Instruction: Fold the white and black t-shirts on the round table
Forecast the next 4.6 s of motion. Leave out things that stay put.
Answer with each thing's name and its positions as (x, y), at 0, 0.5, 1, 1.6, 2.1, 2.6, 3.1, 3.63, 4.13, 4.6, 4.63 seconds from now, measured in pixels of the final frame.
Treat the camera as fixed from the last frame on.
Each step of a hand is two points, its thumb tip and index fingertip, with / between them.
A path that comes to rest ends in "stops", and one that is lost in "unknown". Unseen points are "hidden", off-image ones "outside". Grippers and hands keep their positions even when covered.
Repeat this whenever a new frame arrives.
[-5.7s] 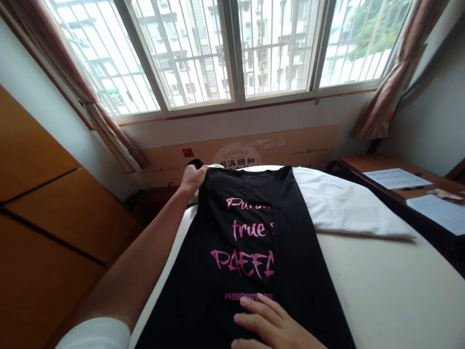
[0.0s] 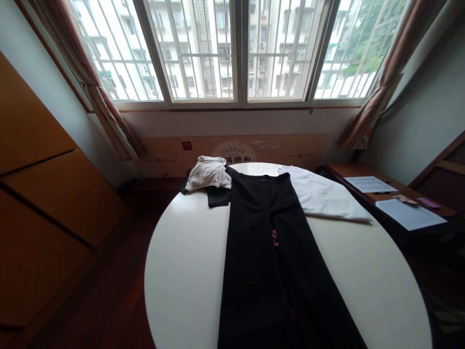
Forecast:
black t-shirt with pink lettering: (276, 252) (285, 249) (269, 212) (268, 214) (297, 185) (319, 196) (305, 204) (300, 208) (298, 201) stops

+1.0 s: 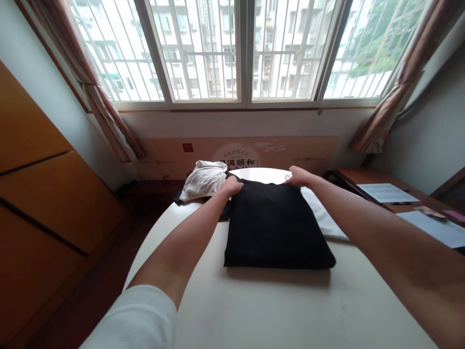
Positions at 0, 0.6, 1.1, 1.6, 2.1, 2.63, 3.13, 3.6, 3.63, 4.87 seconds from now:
black t-shirt with pink lettering: (275, 225) (274, 226) (310, 197) (335, 209) (319, 217) (313, 222) (313, 214) (313, 215) (313, 215) (314, 210)
left hand: (242, 184)/(241, 183) (245, 191)/(241, 188) (270, 152)/(269, 155) (303, 191)/(296, 195) (291, 209)/(285, 211) (283, 182)/(278, 183) (283, 175)/(287, 176) (284, 176)/(287, 176) (283, 176)/(286, 176) (286, 227)/(278, 216)
right hand: (282, 183)/(285, 173) (286, 185)/(289, 188) (347, 153)/(340, 153) (340, 186)/(352, 189) (324, 195)/(336, 193) (322, 185)/(325, 185) (330, 184)/(325, 186) (329, 182)/(332, 181) (330, 182)/(332, 180) (353, 252)/(333, 223)

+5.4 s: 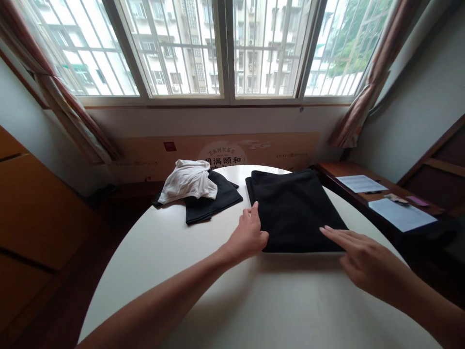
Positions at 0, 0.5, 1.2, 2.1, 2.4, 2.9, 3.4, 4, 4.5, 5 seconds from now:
black t-shirt with pink lettering: (295, 211) (303, 208) (322, 208) (308, 235) stops
loose white t-shirt: (188, 181) (188, 181) (188, 181) (195, 180) (217, 187) (223, 217) (256, 191) (271, 196) (267, 213) (249, 194)
folded white t-shirt: (302, 254) (294, 250) hidden (298, 243) (298, 243) (298, 243) hidden hidden hidden hidden
left hand: (264, 231)/(257, 202) (284, 184)/(273, 176) (291, 223)/(273, 203) (186, 172)/(187, 173) (221, 161)/(221, 170) (216, 201)/(223, 195) (222, 169)/(220, 176) (196, 189)/(201, 188) (209, 205)/(203, 207) (193, 169)/(192, 171)
right hand: (340, 249)/(315, 225) (290, 213)/(293, 199) (300, 210)/(303, 201) (315, 207)/(320, 197) (281, 207)/(285, 188) (258, 179)/(256, 183) (294, 155)/(289, 167) (317, 164)/(321, 174) unknown

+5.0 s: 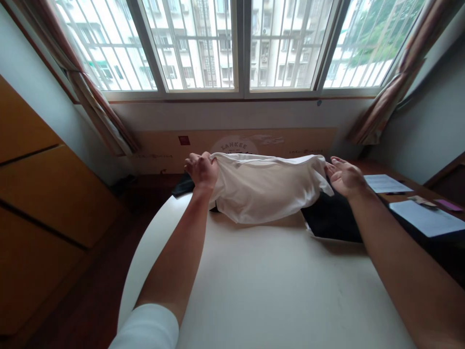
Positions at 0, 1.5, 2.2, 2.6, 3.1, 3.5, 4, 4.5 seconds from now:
loose white t-shirt: (267, 186) (257, 193) (292, 235) (298, 232) (287, 270) (304, 263) (292, 256) (291, 248)
left hand: (213, 160)/(212, 161) (246, 210)/(244, 193) (282, 238)/(268, 233) (283, 231)/(279, 242) (240, 217)/(235, 213) (245, 219)/(244, 217) (218, 171)/(216, 165) (230, 172)/(230, 172)
right hand: (328, 159)/(333, 160) (274, 201)/(276, 206) (311, 189)/(322, 196) (308, 186)/(317, 187) (318, 171)/(319, 176) unknown

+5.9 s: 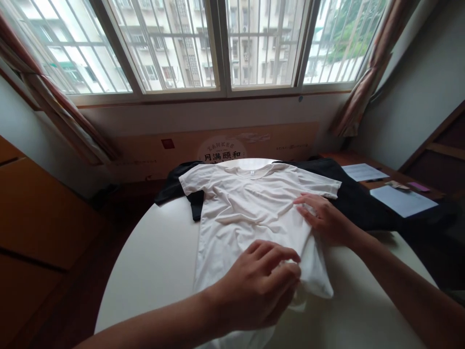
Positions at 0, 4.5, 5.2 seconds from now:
loose white t-shirt: (254, 225) (261, 239) (254, 237)
left hand: (292, 278)/(296, 280) (189, 177)/(181, 178) (175, 176)/(172, 174)
right hand: (298, 206)/(294, 205) (267, 167)/(275, 164) (267, 162)/(268, 160)

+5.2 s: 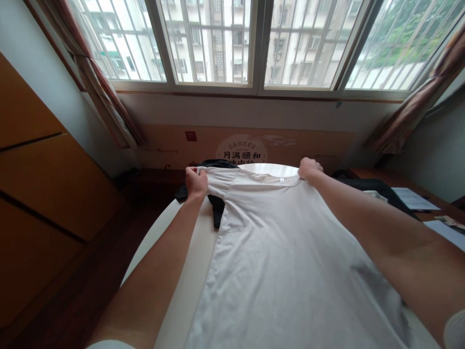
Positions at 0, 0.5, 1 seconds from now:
left hand: (201, 172)/(198, 170) (211, 179)/(201, 176) (203, 175)/(199, 176)
right hand: (301, 172)/(302, 169) (261, 175)/(265, 172) (258, 165)/(261, 163)

